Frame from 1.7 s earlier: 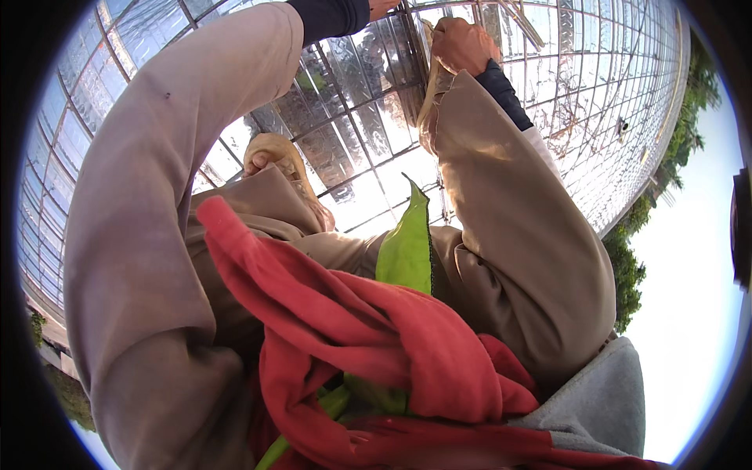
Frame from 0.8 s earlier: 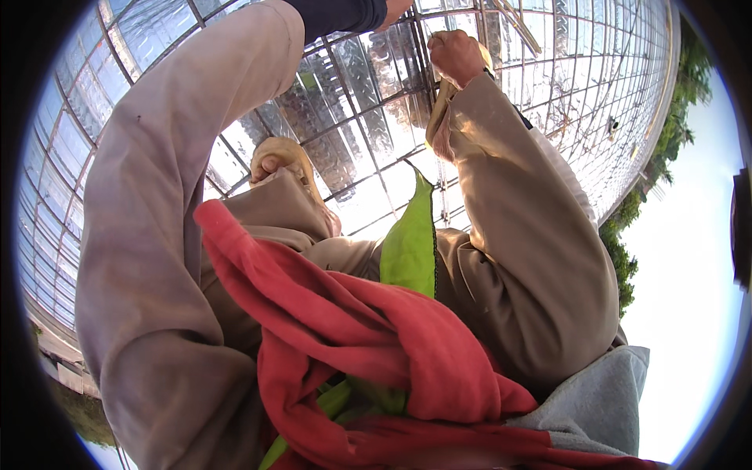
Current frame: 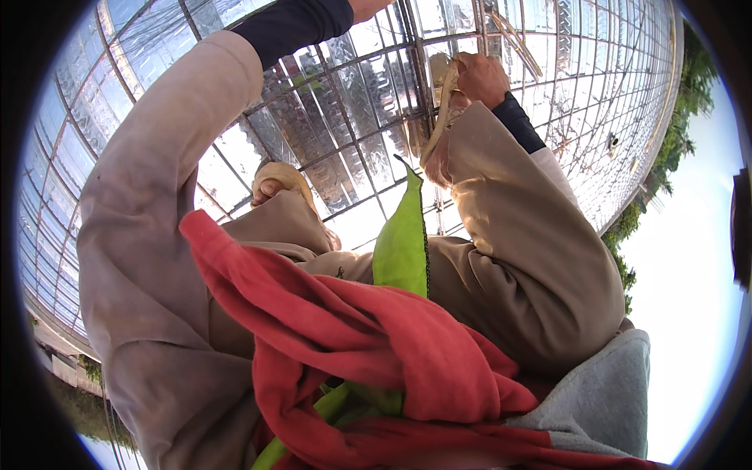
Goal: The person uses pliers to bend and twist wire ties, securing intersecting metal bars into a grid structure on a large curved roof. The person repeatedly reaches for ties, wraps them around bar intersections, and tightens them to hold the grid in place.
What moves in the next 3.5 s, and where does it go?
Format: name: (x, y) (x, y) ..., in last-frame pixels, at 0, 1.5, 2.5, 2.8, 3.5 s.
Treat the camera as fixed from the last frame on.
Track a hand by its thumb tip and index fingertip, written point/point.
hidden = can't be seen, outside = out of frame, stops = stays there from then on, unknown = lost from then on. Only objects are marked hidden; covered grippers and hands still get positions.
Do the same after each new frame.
long metal pliers: (516, 43) (522, 49) (490, 21) (498, 25) (490, 19)
thin wire tie: hidden hidden hidden outside (452, 0)
right hand: (455, 70)/(455, 66) (553, 83)/(547, 86) (492, 28)/(491, 24) (485, 23)/(486, 23) (477, 20)/(476, 18)

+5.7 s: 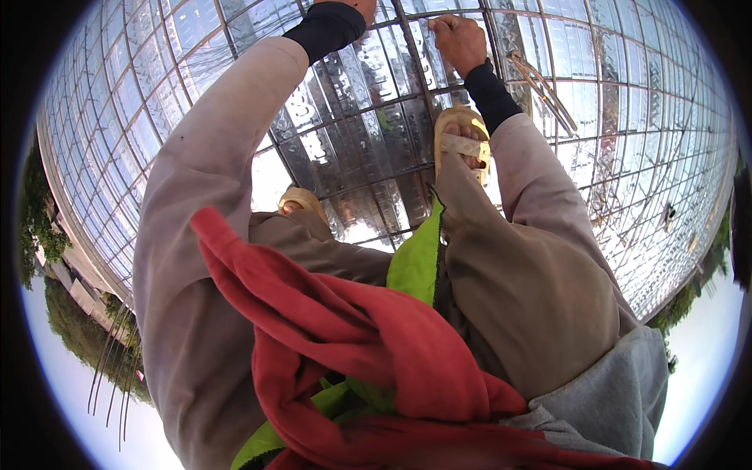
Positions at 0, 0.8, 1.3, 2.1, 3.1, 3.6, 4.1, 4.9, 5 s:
thin wire tie: (423, 26) (429, 32) (416, 31) (414, 30) (412, 14) (405, 12) (408, 19) hidden hidden
left hand: (359, 28)/(354, 16) (330, 3)/(325, 10) outside (368, 7)/(362, 7) (403, 19)/(409, 12) (389, 8)/(390, 8) outside (274, 121)/(262, 112) (270, 114)/(259, 112)
right hand: (428, 23)/(431, 25) (419, 24)/(416, 28) (420, 22)/(412, 25) (422, 33)/(417, 30) (419, 21)/(416, 17) (427, 15)/(425, 12) (417, 33)/(413, 29) (419, 19)/(422, 16) (410, 21)/(415, 16)

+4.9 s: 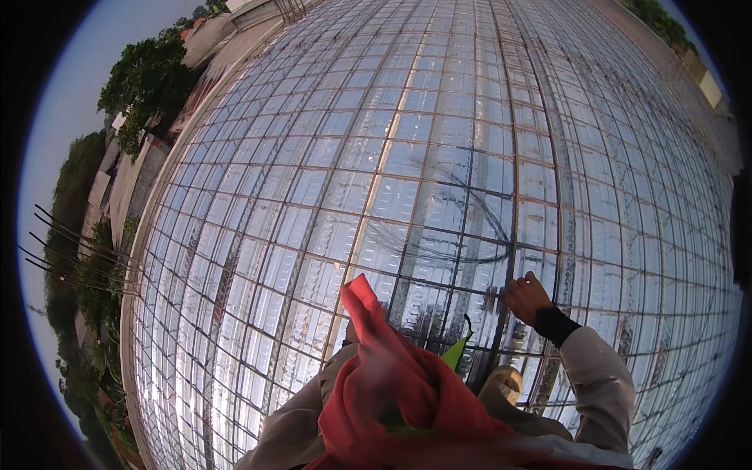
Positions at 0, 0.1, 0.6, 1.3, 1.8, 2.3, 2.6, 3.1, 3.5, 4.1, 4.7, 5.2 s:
long metal pliers: hidden hidden hidden (560, 348) (546, 301) (534, 291) (529, 296) (530, 304) (523, 318) (522, 297) (525, 307) (530, 302)
small black handheld object: hidden hidden (334, 301) (327, 289) (332, 284) stops
left hand: (386, 313)/(381, 301) (381, 306)/(371, 297) (359, 309)/(349, 291) (346, 296)/(332, 278) (349, 290)/(335, 272) stops
right hand: (510, 302)/(512, 300) (504, 300)/(508, 298) (548, 339)/(567, 322) (555, 368)/(565, 360) (566, 310)/(558, 293) (545, 289)/(542, 276) (545, 301)/(547, 294) (543, 311)/(550, 307) (532, 319)/(539, 327) (547, 301)/(545, 292) (547, 317)/(550, 306) (544, 291)/(552, 308)

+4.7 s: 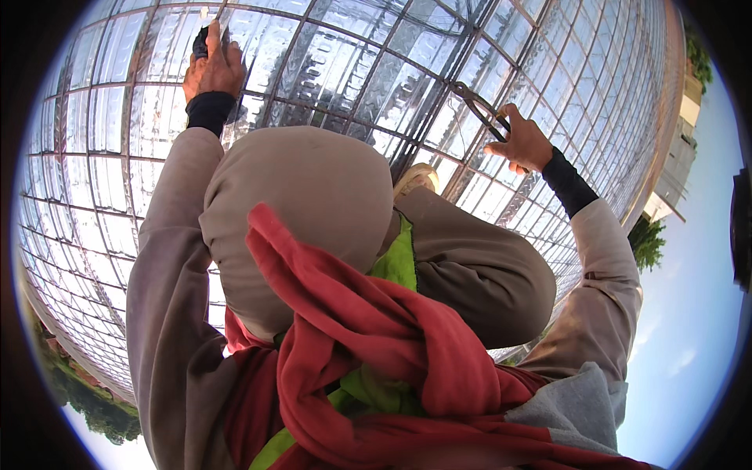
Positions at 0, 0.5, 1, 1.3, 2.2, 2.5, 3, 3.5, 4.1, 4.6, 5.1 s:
long metal pliers: (486, 114) (498, 112) (494, 111) (495, 116) (476, 151) (488, 155) (487, 182) (501, 182) (494, 190) stops
small black handheld object: (206, 42) (205, 41) (205, 40) (205, 41) hidden hidden hidden (453, 84) (423, 67) (433, 74) (443, 82)
thin wire tie: hidden hidden hidden hidden hidden hidden hidden hidden (455, 85) (478, 114) (470, 123)
left hand: (234, 46)/(215, 24) (233, 44)/(214, 23) (232, 45)/(213, 22) (233, 45)/(213, 24) (459, 75)/(471, 69) (510, 69)/(499, 73) outside (471, 82)/(457, 82) (425, 83)/(425, 74) (495, 112)/(494, 94) (482, 85)/(474, 82)
right hand: (498, 134)/(504, 123) (510, 107)/(507, 127) (507, 119)/(512, 117) (512, 120)/(496, 134) (472, 161)/(445, 145) (475, 180)/(463, 156) (473, 204)/(472, 187) (478, 172)/(477, 162) (485, 105)/(469, 99) (466, 121)/(459, 123) (471, 144)/(460, 141)

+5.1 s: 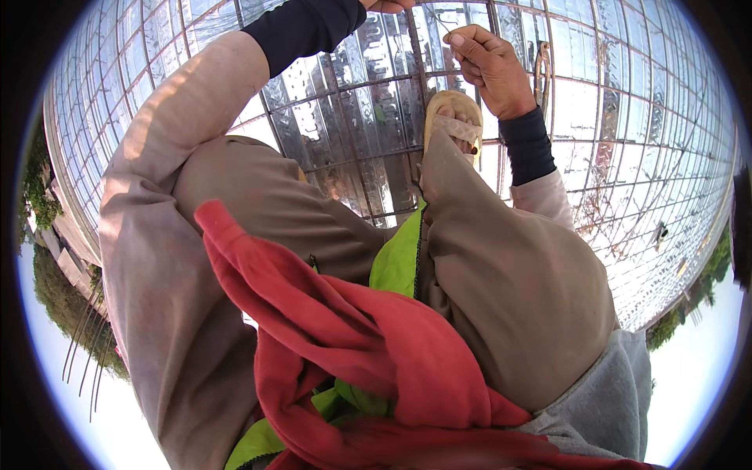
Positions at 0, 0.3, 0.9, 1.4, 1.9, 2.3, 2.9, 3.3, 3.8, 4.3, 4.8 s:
small black handheld object: (387, 6) (393, 5) hidden hidden (392, 26) (399, 39) (405, 55) (408, 66) (420, 51) (424, 47) (428, 44)
thin wire tie: (435, 21) (450, 23) (491, 112) (454, 82) (436, 75) (434, 75) (420, 77) (411, 81) (426, 72) (423, 68) (418, 62)
left hand: outside outside/(403, 2) (380, 14)/(375, 22) (374, 36)/(376, 30) (381, 56)/(393, 47) (377, 59)/(384, 54) (410, 71)/(406, 71) (409, 81)/(419, 77) (415, 74)/(420, 75) (411, 63)/(407, 65) (423, 52)/(432, 49)
right hand: (453, 41)/(445, 46) (473, 52)/(466, 47) (503, 113)/(495, 114) (470, 91)/(466, 88) (443, 83)/(442, 77) (445, 83)/(445, 79) (422, 94)/(427, 93) (416, 95)/(414, 87) (434, 83)/(435, 68) (431, 87)/(433, 82) (435, 92)/(422, 75)

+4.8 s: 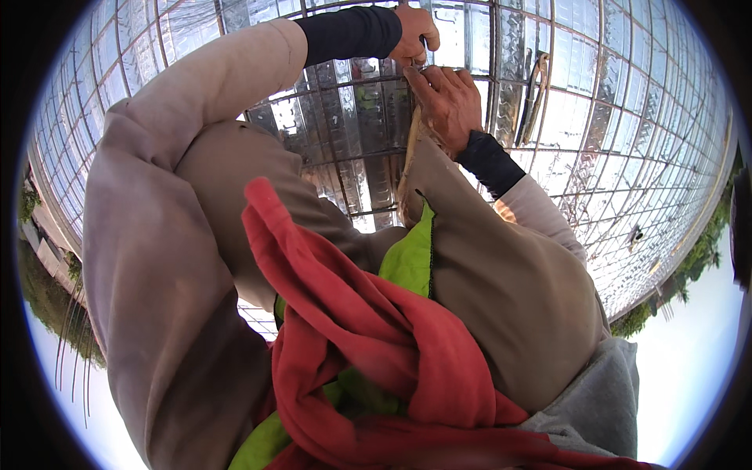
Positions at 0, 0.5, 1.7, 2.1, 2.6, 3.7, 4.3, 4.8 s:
long metal pliers: (535, 98) (535, 98) (528, 73) (492, 59) (461, 73) (453, 98) (465, 60) (454, 96)
small black handheld object: (423, 42) hidden (215, 86) stops
thin wire tie: (411, 65) hidden (408, 79) (408, 79) (409, 77) (399, 80) (416, 74) (401, 81)
left hand: (417, 51)/(427, 47) outside (232, 82)/(219, 69) (231, 81)/(217, 67) (232, 78)/(218, 65) (227, 84)/(213, 70) stops
right hand: (425, 96)/(413, 78) (416, 77)/(422, 73) (525, 88)/(525, 84) (531, 84)/(515, 53) (495, 80)/(456, 56) (463, 106)/(484, 112) (502, 60)/(475, 32) (489, 118)/(481, 82)

